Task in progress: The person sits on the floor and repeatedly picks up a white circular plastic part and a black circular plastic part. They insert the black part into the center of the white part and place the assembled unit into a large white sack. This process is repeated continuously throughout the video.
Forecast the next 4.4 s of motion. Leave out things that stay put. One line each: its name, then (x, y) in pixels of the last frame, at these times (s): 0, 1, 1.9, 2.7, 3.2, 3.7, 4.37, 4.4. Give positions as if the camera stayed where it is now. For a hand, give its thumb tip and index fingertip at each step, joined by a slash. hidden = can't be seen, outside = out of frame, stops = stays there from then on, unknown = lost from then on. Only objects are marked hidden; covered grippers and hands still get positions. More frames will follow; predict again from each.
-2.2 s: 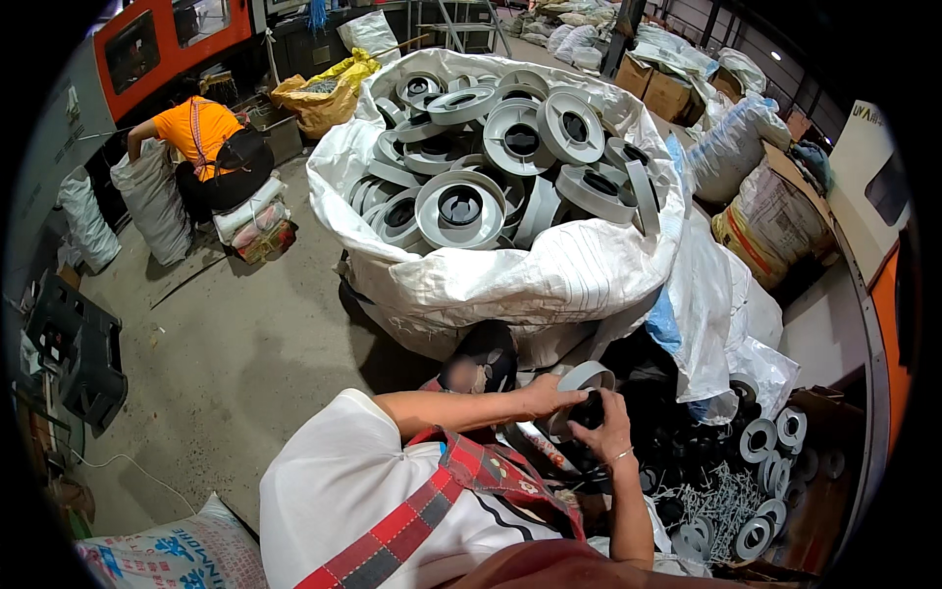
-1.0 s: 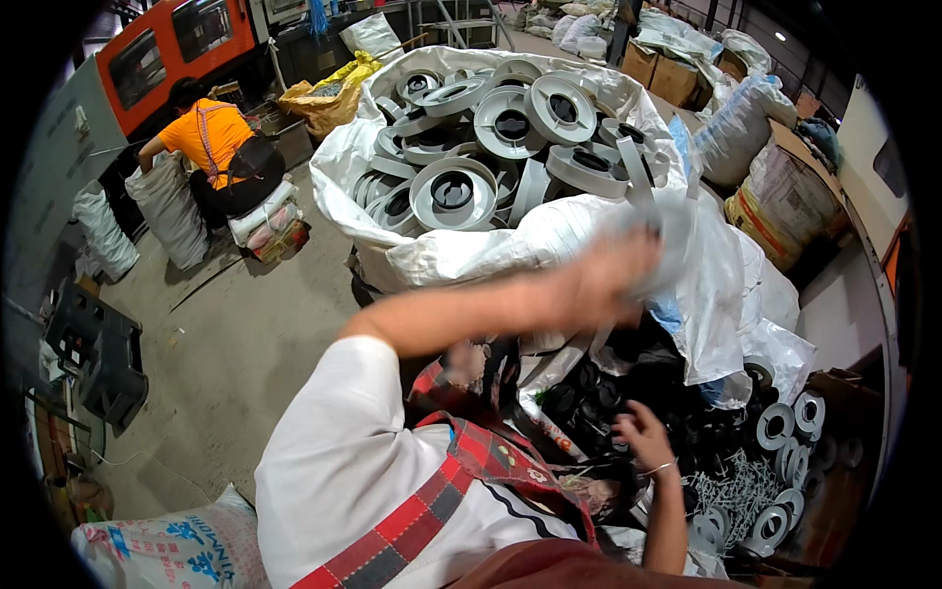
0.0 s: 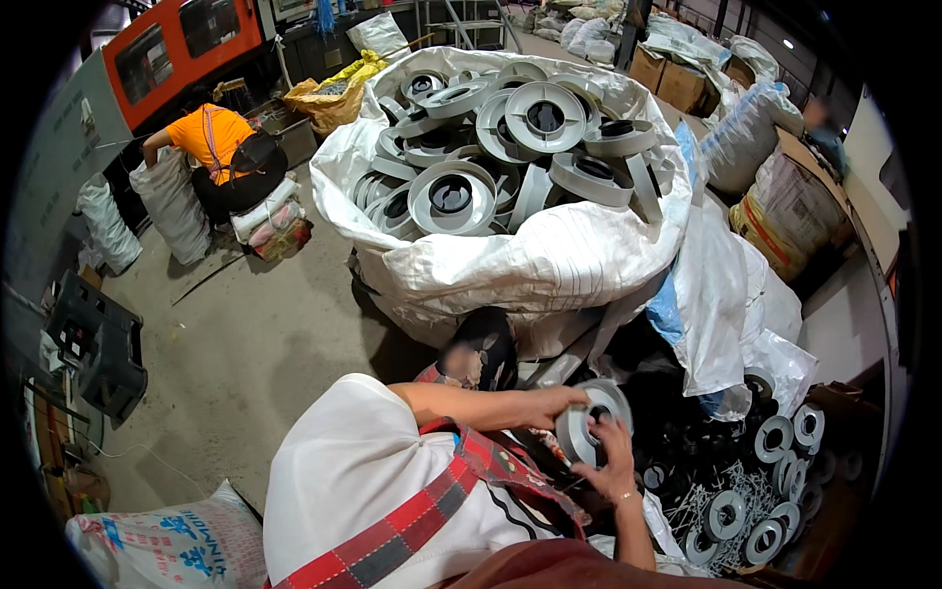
white plastic disc: (593, 423) (560, 389) (575, 384) (522, 128) stops
black plastic cap: hidden (576, 401) (586, 401) (522, 128) stops
white plastic disc: (724, 514) (724, 514) (724, 514) (724, 514) (728, 499) (653, 386) (560, 363) (557, 361)
white plastic disc: (699, 542) (699, 542) (699, 542) (699, 542) (702, 528) (684, 436) (681, 475) (681, 475)
left hand: (594, 401)/(597, 411) (564, 383)/(567, 388) (566, 414)/(577, 395) (551, 328)/(567, 303) (602, 397)/(622, 379) (609, 408)/(640, 396) (564, 355)/(562, 362) (562, 355)/(560, 362)
right hand: (590, 459)/(609, 430) (565, 411)/(581, 395) (582, 402)/(582, 393) (694, 522)/(722, 524) (681, 517)/(709, 504) (644, 469)/(657, 430) (656, 393)/(665, 398) (651, 395)/(662, 400)

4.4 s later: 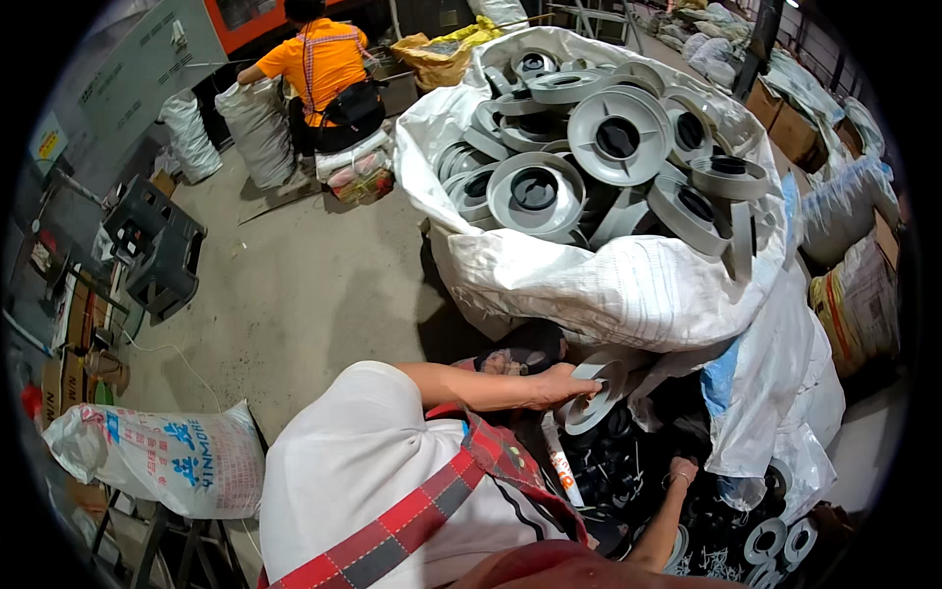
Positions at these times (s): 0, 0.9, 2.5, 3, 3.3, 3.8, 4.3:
white plastic disc: (593, 393) (579, 416) (601, 148) stops
black plastic cap: hidden (583, 429) (604, 154) stops
white plastic disc: (676, 548) (676, 548) (676, 548) (676, 548) (676, 548) (663, 550) (579, 419)
left hand: (601, 389)/(597, 395) (579, 416)/(589, 414) (414, 129)/outside (367, 158)/(302, 37) (397, 280)/(368, 187) (552, 397)/(575, 353) (592, 411)/(589, 419)
right hand: (676, 450)/(685, 457) (569, 452)/(597, 413) unknown

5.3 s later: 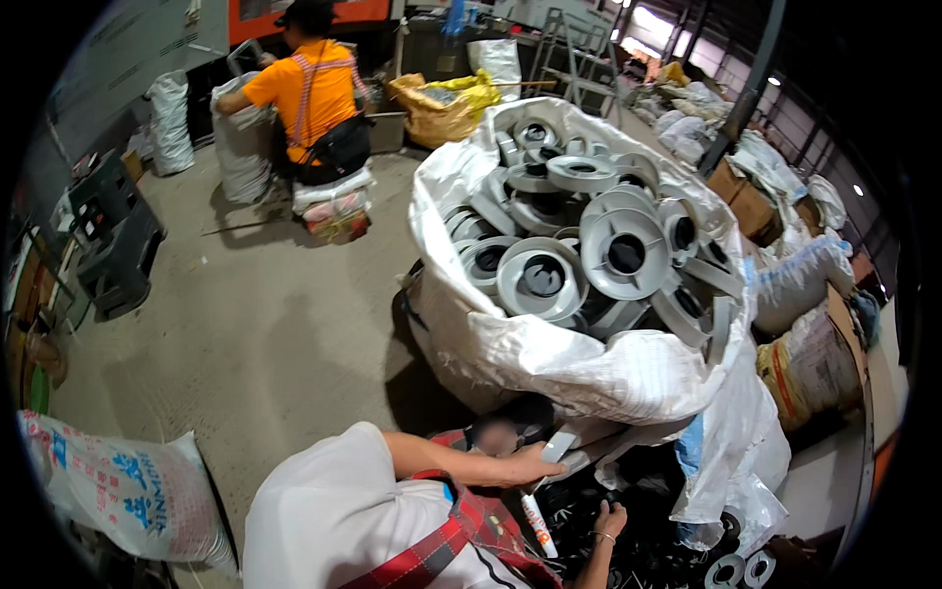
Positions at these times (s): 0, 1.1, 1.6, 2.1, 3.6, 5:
white plastic disc: (556, 451) (586, 481) (598, 477) (669, 187) hidden hidden
black plastic cap: hidden (569, 498) (572, 484) (658, 182) hidden hidden
left hand: (566, 468)/(561, 458) (567, 502)/(564, 494) (568, 516)/(594, 464) (699, 327)/(720, 230) (539, 503)/(564, 478) (526, 542)/(550, 516)
right hand: (601, 504)/(606, 508) (565, 506)/(584, 493) (596, 495)/(591, 483) (558, 501)/(537, 500) outside outside

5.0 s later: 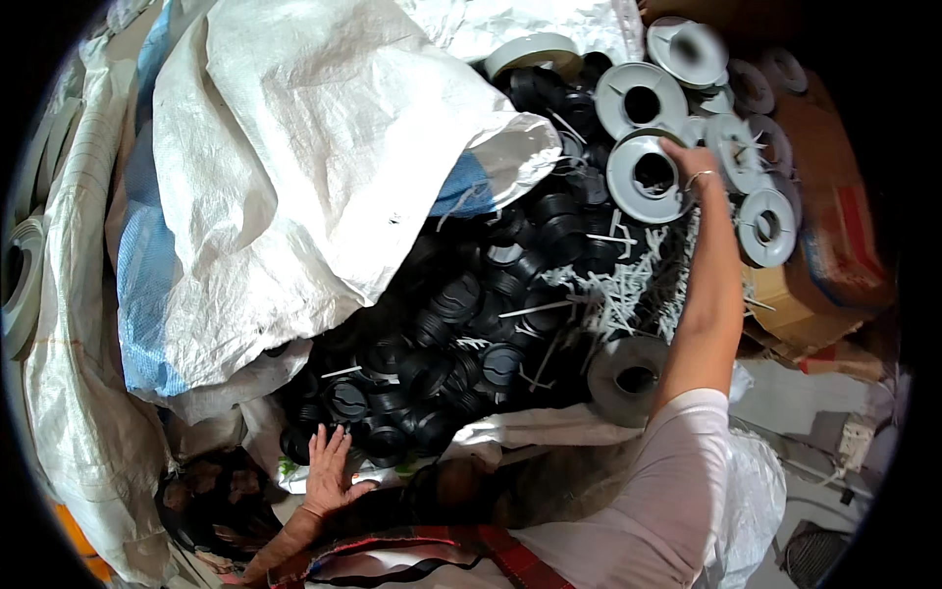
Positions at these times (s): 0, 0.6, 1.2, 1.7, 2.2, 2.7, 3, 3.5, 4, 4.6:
white plastic disc: (649, 177) (373, 438) (217, 501) (216, 506) (211, 564) (196, 572) outside (199, 576) outside outside
black plastic cap: hidden hidden hidden (260, 455) (252, 526) (230, 529) (231, 531) (233, 534) (232, 556) (220, 564)
white plastic disc: hidden (337, 423) (331, 501) stops
left hand: (376, 486)/(347, 436) (339, 468)/(354, 428) (232, 476)/(247, 449) (239, 490)/(249, 460) (234, 532)/(247, 514) (243, 564)/(235, 534) outside/(214, 547) (233, 580)/(222, 544) outside/(203, 558) (195, 588)/(195, 562)
right hand: (661, 141)/(690, 155) (414, 343)/(448, 334) (359, 275)/(344, 234) (277, 483)/(241, 429) (284, 539)/(234, 521) (239, 532)/(225, 499) (232, 535)/(239, 519) (255, 536)/(240, 493) (245, 560)/(199, 541) (242, 566)/(193, 558)

